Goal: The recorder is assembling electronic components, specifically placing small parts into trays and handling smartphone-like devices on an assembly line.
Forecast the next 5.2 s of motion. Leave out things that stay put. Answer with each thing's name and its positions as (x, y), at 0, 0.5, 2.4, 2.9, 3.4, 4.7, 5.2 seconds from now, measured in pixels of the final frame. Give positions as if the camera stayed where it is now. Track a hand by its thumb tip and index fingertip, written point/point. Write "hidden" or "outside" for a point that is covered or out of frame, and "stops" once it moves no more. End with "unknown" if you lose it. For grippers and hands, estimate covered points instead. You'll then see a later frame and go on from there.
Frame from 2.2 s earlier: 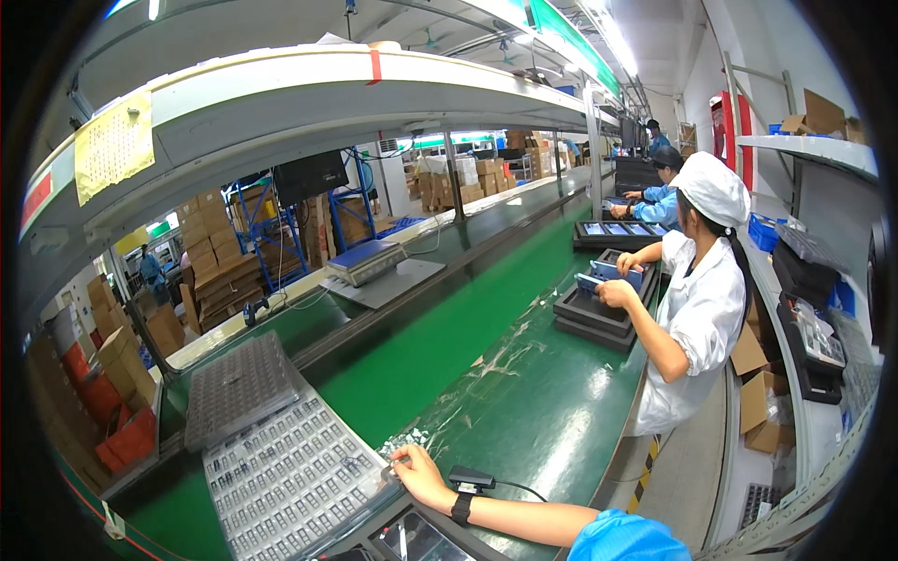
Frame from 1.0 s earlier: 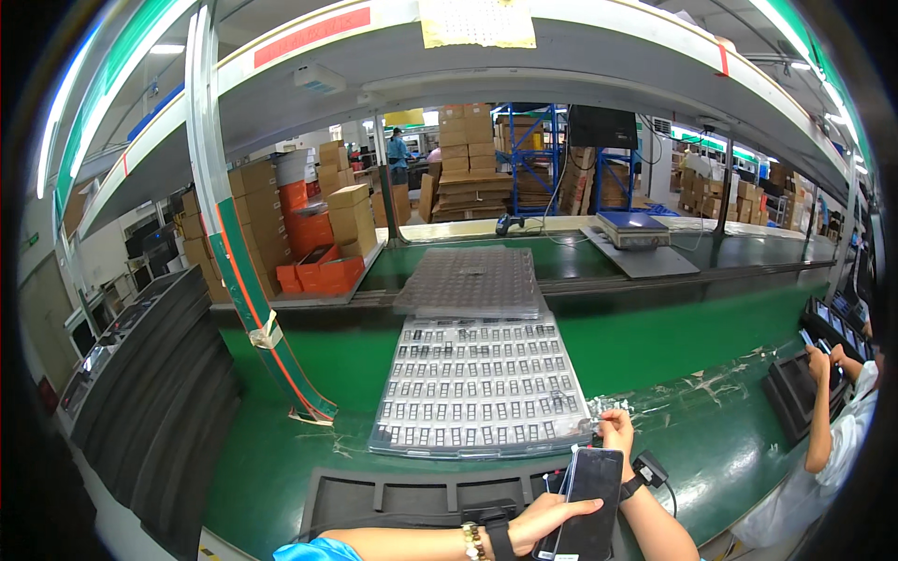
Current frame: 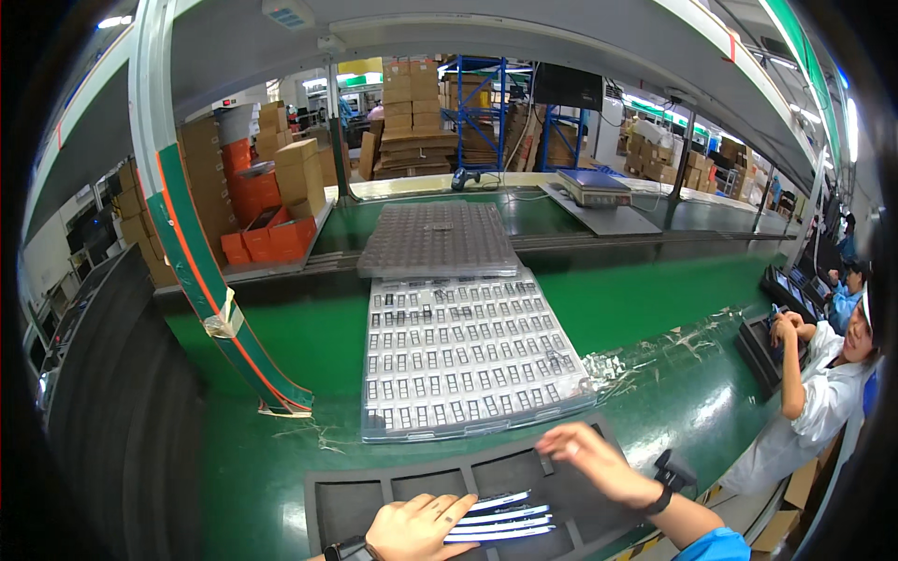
stack of blue smartphones: (491, 519) (511, 503) (524, 506) hidden hidden hidden hidden
left hand: (474, 542)/(475, 496) (475, 537)/(491, 484) (481, 525)/(499, 489) (483, 532)/(498, 491) stops
right hand: (569, 445)/(556, 443) (525, 459)/(514, 440) (468, 289)/(475, 289) (430, 312)/(449, 304) (434, 308)/(442, 307) (419, 319)/(420, 304) (430, 316)/(436, 305)

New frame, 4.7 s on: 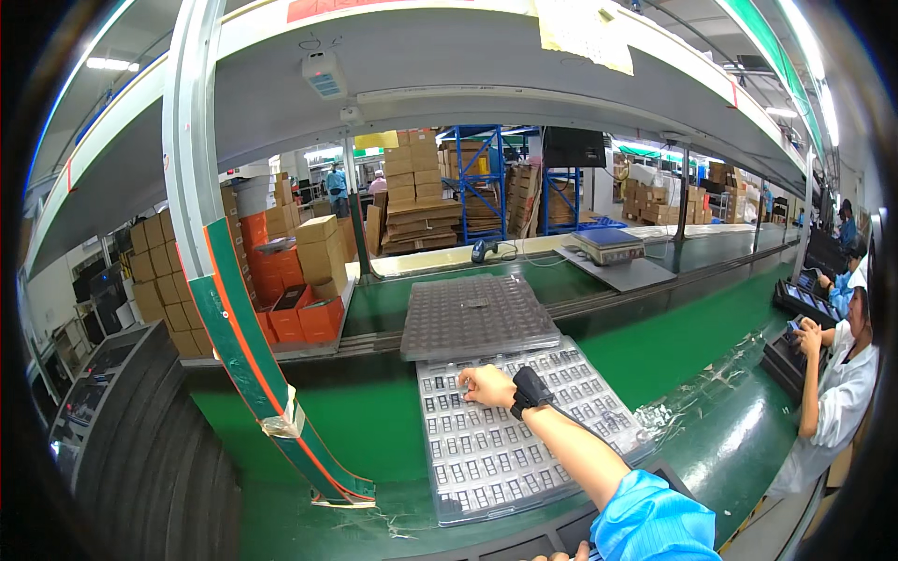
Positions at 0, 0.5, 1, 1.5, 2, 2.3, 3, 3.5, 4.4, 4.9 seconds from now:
stack of blue smartphones: hidden hidden hidden hidden hidden (589, 557) (596, 538) (582, 552) (598, 550) (597, 552)
small SIM card trays: hidden hidden (444, 397) hidden hidden hidden hidden hidden (614, 528) (611, 530)
left hand: outside/(583, 546) outside/(582, 549) outside/(578, 554) outside outside outside/(578, 553) outside/(591, 539) (586, 558)/(584, 551) (601, 545)/(600, 535) outside/(577, 544)
right hand: (465, 399)/(464, 384) (473, 395)/(478, 383) (449, 403)/(445, 391) (457, 395)/(466, 389) (459, 390)/(466, 389) (462, 387)/(472, 388) (621, 527)/(618, 519) (629, 530)/(625, 520) (622, 530)/(616, 515) (619, 526)/(630, 517)

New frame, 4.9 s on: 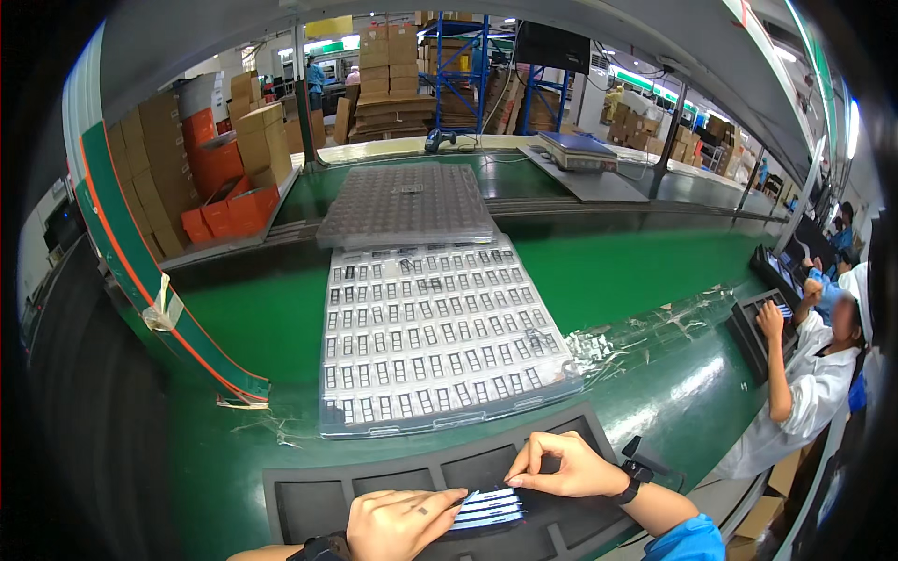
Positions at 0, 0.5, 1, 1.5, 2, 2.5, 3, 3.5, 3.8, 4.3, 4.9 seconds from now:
small SIM card trays: (507, 481) (511, 467) (516, 464) (540, 448) (492, 486) (485, 491) hidden hidden hidden hidden hidden
right hand: (517, 479)/(533, 470) (526, 470)/(516, 461) (526, 468)/(540, 468) (533, 460)/(557, 461) (513, 481)/(518, 470) (497, 496)/(498, 490) (501, 511)/(499, 496) (479, 508)/(481, 485) (493, 497)/(495, 482) (494, 507)/(495, 498) (499, 528)/(497, 499)

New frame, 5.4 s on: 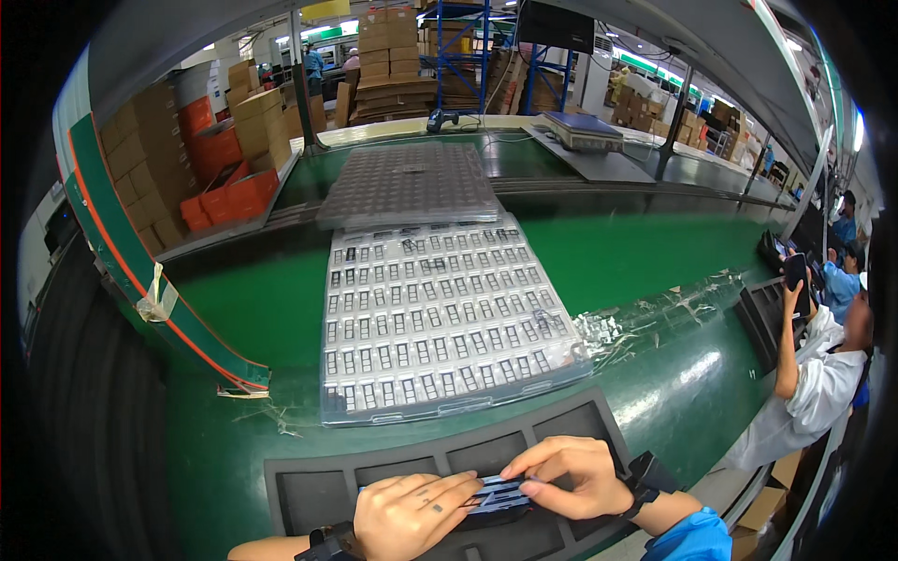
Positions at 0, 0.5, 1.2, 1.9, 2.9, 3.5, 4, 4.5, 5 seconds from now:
stack of blue smartphones: (491, 496) (491, 495) (487, 499) (492, 504) (492, 502) (483, 514) (460, 478) (454, 510) (398, 535)
left hand: (467, 507)/(477, 487) (463, 506)/(474, 485) (469, 504)/(476, 489) (474, 516)/(481, 497) (471, 514)/(481, 495) (461, 530)/(469, 488) (452, 522)/(422, 469) (425, 514)/(437, 500) (394, 551)/(377, 527)
right hand: (519, 490)/(536, 488) (517, 495)/(522, 478) (515, 503)/(515, 495) (501, 508)/(502, 493) (515, 516)/(512, 508) (532, 506)/(528, 507) (527, 450)/(512, 428) (479, 494)/(464, 488) (527, 498)/(522, 469)

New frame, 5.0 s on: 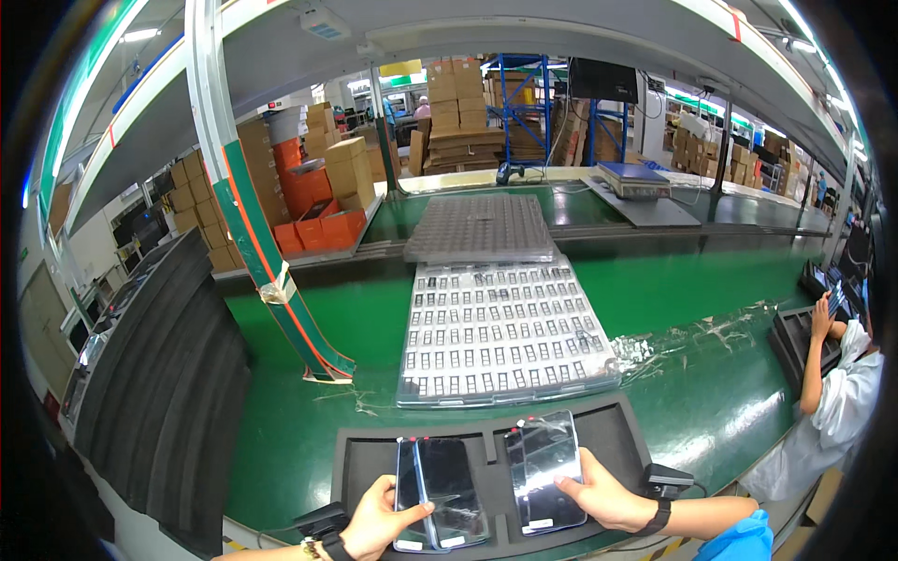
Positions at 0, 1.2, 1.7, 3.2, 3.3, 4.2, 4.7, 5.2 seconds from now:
stack of blue smartphones: (441, 491) (738, 378) stops
black foam tray: (491, 480) (491, 480) (485, 472) (737, 381) stops
black foam tray: hidden hidden hidden (75, 304) (75, 304) (379, 461) (501, 444) (521, 438)
blue-edged smartphone: hidden hidden hidden hidden hidden (231, 446) (370, 435) (361, 436)
blue-edged smartphone: hidden hidden hidden hidden hidden (290, 471) (452, 441) (473, 435)
blue-edged smartphone: hidden hidden hidden hidden hidden (443, 468) (523, 450) (535, 447)
blue-edged smartphone: hidden hidden hidden hidden hidden (541, 462) (588, 450) (597, 448)
left hand: (433, 509)/(423, 488) (344, 520)/(334, 489) (331, 528)/(317, 511) (141, 376)/(104, 340) (145, 353)/(111, 325) (320, 535)/(319, 520) (462, 538)/(459, 517) (369, 491)/(350, 455)
right hand: (554, 477)/(552, 455) (564, 514)/(572, 501) (638, 452)/(650, 429) unknown

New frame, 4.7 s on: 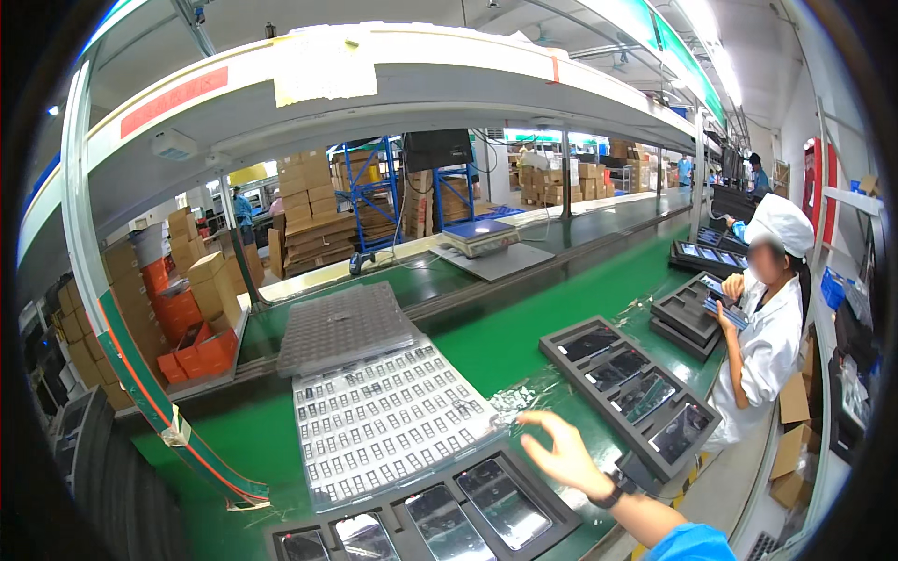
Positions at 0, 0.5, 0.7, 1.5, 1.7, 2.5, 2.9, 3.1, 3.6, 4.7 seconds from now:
black foam tray: (418, 526) (434, 515) stops
blue-edged smartphone: (305, 548) (299, 551) outside (360, 538) (369, 527) (375, 532) (419, 524) (447, 513) (488, 499) (441, 534)
blue-edged smartphone: (366, 539) (380, 530) (380, 530) (388, 530) (400, 517) (413, 524) (452, 513) (474, 504) (502, 492) (460, 536)
blue-edged smartphone: (443, 523) (452, 517) (452, 517) (452, 517) (452, 517) (452, 517) (452, 517) (452, 517) (492, 508) outside
blue-edged smartphone: (504, 503) (511, 499) (511, 499) (511, 499) (511, 499) (511, 499) (511, 499) (511, 499) (511, 499) outside
left hand: outside outside outside/(291, 555) outside/(340, 550) outside/(345, 537) outside (427, 552)/(441, 559) (458, 533)/(469, 537) (491, 500)/(504, 508) outside
right hand: (526, 441)/(524, 418) (517, 390)/(513, 390) (529, 384)/(524, 385) (502, 410)/(496, 408) (499, 407)/(494, 406) (500, 405)/(495, 404) (503, 406)/(498, 405) (503, 405)/(497, 405) (502, 404)/(498, 404) (512, 400)/(506, 402)

